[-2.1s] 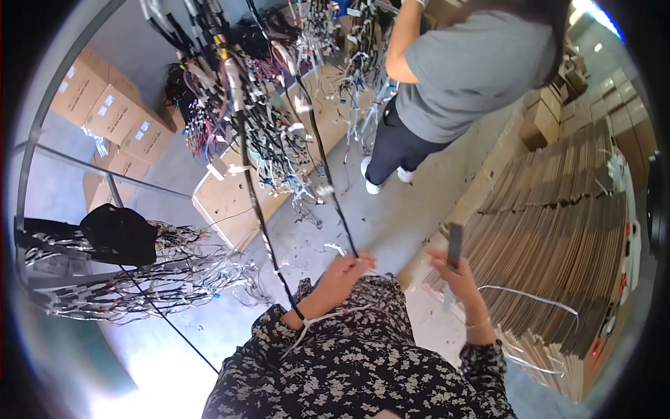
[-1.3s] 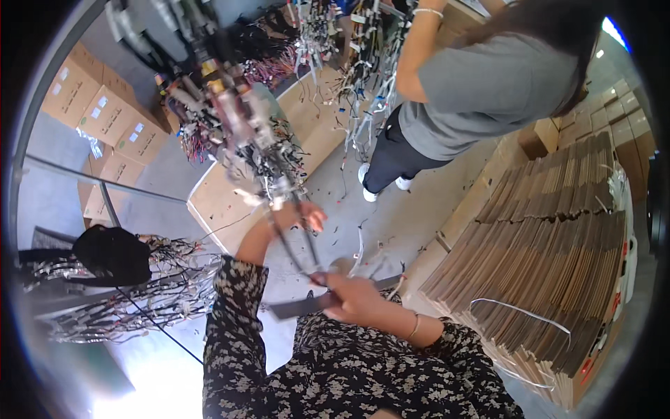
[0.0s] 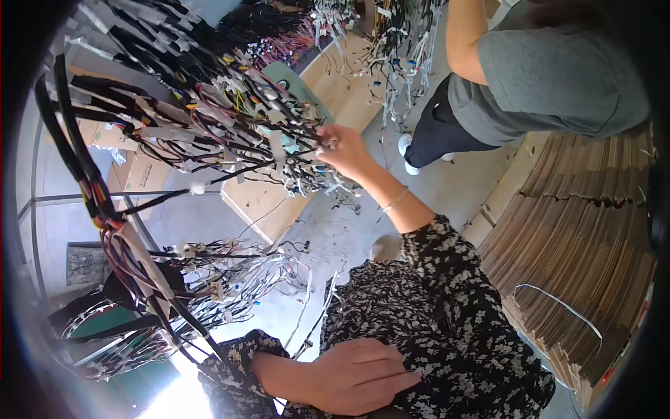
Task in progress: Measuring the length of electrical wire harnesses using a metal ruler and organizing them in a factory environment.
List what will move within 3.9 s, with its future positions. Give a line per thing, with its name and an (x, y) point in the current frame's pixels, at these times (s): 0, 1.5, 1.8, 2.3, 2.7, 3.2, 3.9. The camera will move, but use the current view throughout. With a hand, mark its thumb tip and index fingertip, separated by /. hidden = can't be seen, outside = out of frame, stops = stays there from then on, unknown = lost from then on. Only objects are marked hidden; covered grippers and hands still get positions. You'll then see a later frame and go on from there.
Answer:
metal ruler: hidden (458, 289) (472, 275) (464, 317) (454, 320) (456, 318) (490, 298)
black wire harness with white ends: (141, 288) (244, 220) (249, 220) (254, 223) (255, 211) (253, 214) (281, 222)
black wire harness with white ends: (167, 293) (279, 213) (286, 221) (290, 228) (292, 216) (292, 225) (315, 225)
black wire harness with blue connector: (288, 117) (379, 181) (386, 170) (385, 172) (386, 171) (382, 180) (396, 177)
left hand: (396, 389)/(421, 375) (447, 303)/(448, 304) (437, 313)/(438, 312) (430, 315)/(442, 306) (430, 305)/(439, 296) (436, 319)/(439, 298) (442, 312)/(446, 299)
right hand: (314, 153)/(318, 140) (449, 314)/(446, 298) (453, 288)/(450, 277) (446, 316)/(444, 312) (439, 321)/(441, 318) (439, 321)/(440, 318) (483, 311)/(478, 307)

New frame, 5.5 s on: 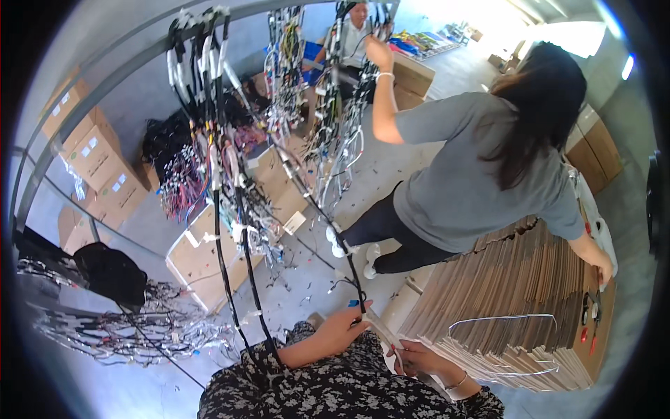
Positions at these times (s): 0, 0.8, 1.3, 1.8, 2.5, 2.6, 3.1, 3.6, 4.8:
black wire harness with white ends: (220, 251) (214, 259) (193, 256) (203, 253) (202, 252) (203, 249) (207, 237) (208, 234) (205, 243)
black wire harness with white ends: (248, 257) (244, 262) (226, 254) (234, 253) (232, 254) (231, 252) (237, 250) (232, 256) (231, 268)
black wire harness with blue connector: (317, 209) (324, 221) (331, 246) (333, 250) (329, 251) (327, 250) (320, 253) (315, 256) (342, 280)
left hand: (367, 325)/(370, 304) (364, 327)/(366, 323) (346, 314)/(352, 322) (357, 322)/(362, 317) (353, 324)/(353, 329) (351, 322)/(353, 329) (345, 324)/(349, 323) (307, 299)/(310, 304) (289, 280)/(294, 290)
right hand: (396, 351)/(388, 356) (399, 353)/(396, 363) (405, 356)/(407, 371) (408, 358)/(409, 375) (406, 358)/(408, 375) (405, 358)/(406, 375) (399, 356)/(386, 367) (420, 369)/(405, 368) (451, 367)/(444, 354)

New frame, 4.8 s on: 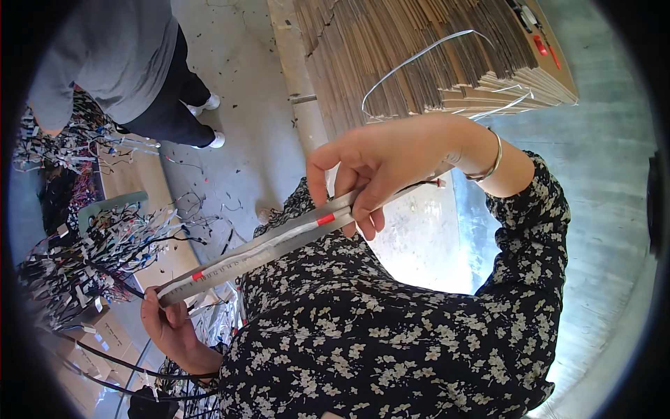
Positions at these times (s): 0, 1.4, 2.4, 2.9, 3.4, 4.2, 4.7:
metal ruler: (293, 233) (297, 248) (141, 214) (173, 213) (191, 208) (134, 182) (148, 229)
black wire harness with white ends: (94, 379) (96, 381) (132, 333) (160, 288) (168, 246) (169, 241) (150, 223)
black wire harness with white ends: (115, 358) (116, 362) (136, 307) (165, 267) (171, 230) (170, 229) (150, 214)
black wire harness with blue connector: (126, 285) (121, 287) (133, 241) (132, 225) (140, 209) (145, 170) (150, 206)
left hand: (144, 294)/(157, 292) (142, 299)/(154, 297) (230, 256)/(237, 238) (227, 234)/(225, 220) (235, 218)/(209, 192) (216, 215)/(201, 202) (212, 206)/(211, 200)
right hand: (360, 218)/(332, 205) (375, 236)/(334, 221) (160, 220)/(154, 219) (191, 232)/(191, 218) (219, 224)/(214, 221) (158, 210)/(168, 204) (191, 275)/(188, 266)

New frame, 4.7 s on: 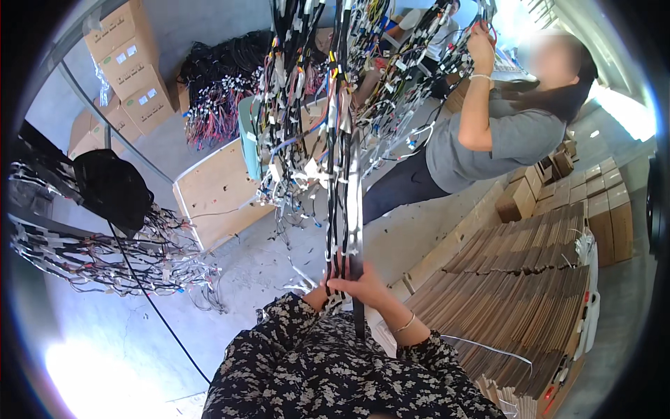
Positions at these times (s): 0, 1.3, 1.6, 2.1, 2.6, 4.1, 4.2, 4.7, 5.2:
metal ruler: (357, 236) (301, 185) (360, 202) (438, 267) (418, 270) (476, 279) (471, 279) (349, 254) (420, 306)
black wire harness with white ends: (330, 215) (204, 142) (193, 174) (210, 171) (213, 162) (255, 214) (255, 212) (267, 278) (266, 292)
black wire harness with white ends: (339, 215) (238, 159) (226, 202) (240, 192) (240, 183) (275, 219) (276, 221) (296, 278) (298, 290)
black wire harness with blue connector: (347, 215) (246, 164) (231, 209) (243, 200) (242, 190) (281, 223) (283, 225) (300, 282) (301, 293)
black wire harness with long white branches: hidden (280, 136) (325, 172) (389, 249) (397, 251) (414, 217) (392, 211) (404, 229) (402, 265)
left hand: (344, 265)/(344, 260) (374, 306)/(392, 284) (375, 332)/(396, 322) (377, 304)/(381, 301) (380, 335)/(380, 329) (399, 305)/(417, 282) (405, 304)/(413, 292) (449, 363)/(461, 355) (454, 384)/(479, 372)
right hand: (328, 284)/(328, 275) (290, 155)/(298, 142) (347, 207)/(341, 211) (435, 316)/(422, 316) (435, 320)/(435, 311) (451, 314)/(451, 314) (457, 309)/(451, 313) (349, 288)/(339, 276) (420, 339)/(423, 322)

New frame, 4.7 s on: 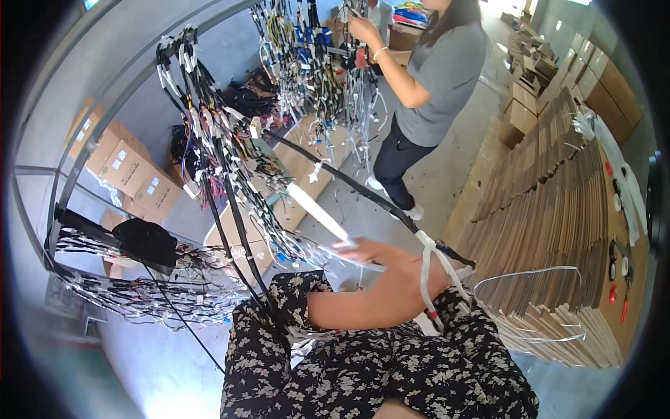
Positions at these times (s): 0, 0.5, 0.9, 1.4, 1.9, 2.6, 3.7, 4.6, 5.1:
metal ruler: (337, 230) (388, 241) (400, 242) (367, 239) (328, 237) (351, 220) (341, 223) (345, 226) (352, 239)
black wire harness with white ends: (222, 236) (214, 238) (212, 242) (279, 234) (321, 198) (341, 164) (341, 172) (338, 179) (297, 175)
black wire harness with white ends: (242, 233) (235, 233) (230, 240) (287, 231) (328, 194) (349, 159) (348, 163) (346, 174) (302, 173)
black wire harness with blue connector: (246, 235) (238, 235) (233, 241) (292, 229) (335, 191) (353, 152) (353, 154) (352, 168) (307, 172)
black wire harness with long white branches: (351, 183) (332, 204) (345, 154) (376, 129) (356, 111) (368, 87) (352, 79) (364, 79) (345, 82)
left hand: (434, 286)/(442, 273) (437, 306)/(457, 283) (401, 288)/(418, 259) (339, 271)/(347, 273) (333, 255)/(338, 248) (238, 245)/(242, 241) (243, 251)/(241, 246) (262, 255)/(259, 252) (289, 202)/(274, 186)
right hand: (350, 260)/(337, 252) (405, 274)/(399, 256) (397, 257)/(388, 251) (360, 252)/(355, 250) (327, 249)/(321, 251) (365, 246)/(357, 250) (353, 250)/(347, 251) (354, 248)/(344, 251) (342, 232)/(336, 233)

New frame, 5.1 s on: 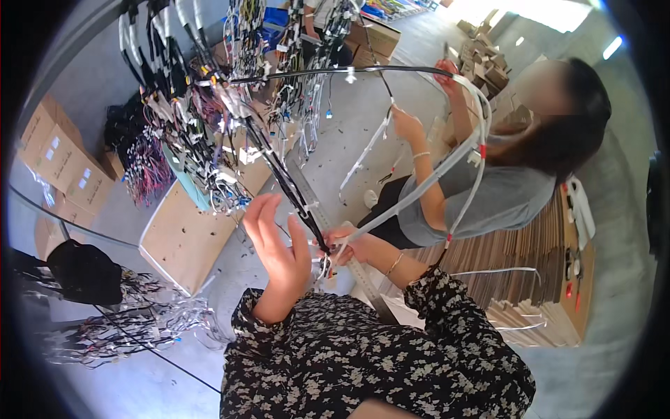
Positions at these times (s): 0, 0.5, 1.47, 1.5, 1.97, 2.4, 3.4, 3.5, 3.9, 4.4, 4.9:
metal ruler: (343, 249) (339, 260) (359, 297) (363, 299) (382, 345) (382, 338) (397, 307) (390, 311) (416, 283) (415, 293) (395, 317)
black wire harness with white ends: (274, 173) (251, 184) (177, 216) (175, 219) (178, 227) (188, 228) (167, 236) (165, 239) (173, 240) (221, 237) (231, 233)
black wire harness with white ends: (281, 171) (260, 182) (197, 212) (196, 215) (196, 227) (205, 229) (195, 237) (192, 239) (207, 245) (249, 249) (258, 253)
black wire harness with blue connector: (287, 171) (268, 180) (208, 212) (206, 216) (203, 228) (213, 230) (204, 238) (202, 241) (215, 246) (255, 252) (264, 255)
black wire harness with long white branches: (351, 70) (300, 59) (296, 155) (294, 162) (272, 193) (285, 182) (279, 155) (277, 152) (304, 172) (335, 193) (336, 192)
left hand: (292, 218)/(276, 197) (251, 183)/(276, 182) (367, 282)/(366, 274) (361, 289)/(360, 282) (353, 329)/(355, 320) (370, 328)/(375, 328) (360, 283)/(367, 273) (362, 289)/(369, 281) (367, 282)/(369, 270) (382, 301)/(390, 281) (368, 257)/(363, 238)
right hand: (331, 243)/(323, 244) (316, 234)/(302, 234) (349, 301)/(352, 307) (349, 308)/(352, 314) (377, 341)/(367, 351) (376, 335)/(365, 345) (384, 332)/(383, 343) (377, 332)/(377, 342) (398, 328)/(396, 329) (400, 325)/(394, 333) (411, 331)/(388, 334)

